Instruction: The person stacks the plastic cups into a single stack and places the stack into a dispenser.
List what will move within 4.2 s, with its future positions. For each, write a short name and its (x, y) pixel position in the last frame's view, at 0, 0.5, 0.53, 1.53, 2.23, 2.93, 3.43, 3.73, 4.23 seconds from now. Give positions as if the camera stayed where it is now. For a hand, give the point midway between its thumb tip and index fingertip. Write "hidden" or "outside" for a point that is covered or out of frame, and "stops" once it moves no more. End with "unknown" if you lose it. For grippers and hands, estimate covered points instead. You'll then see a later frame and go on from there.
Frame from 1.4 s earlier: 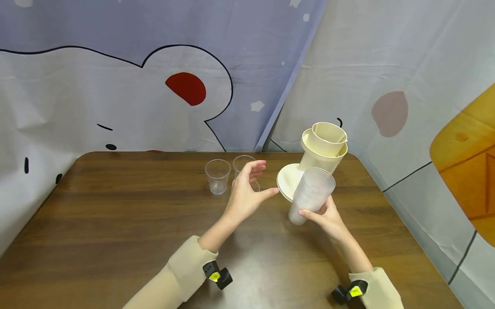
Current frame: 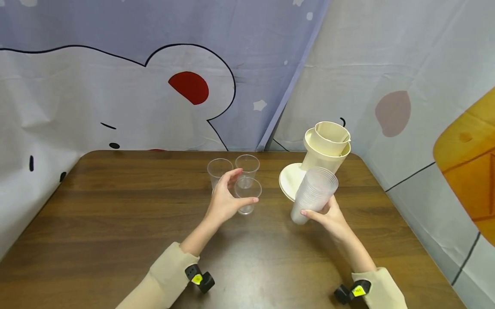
clear plastic cup: (247, 195) (247, 195) (247, 195) (247, 196) (249, 195) (255, 195) (260, 194) (264, 193) hidden
left hand: (249, 184) (246, 188) (247, 188) (246, 191) (247, 190) (253, 190) (258, 190) (263, 189) unknown

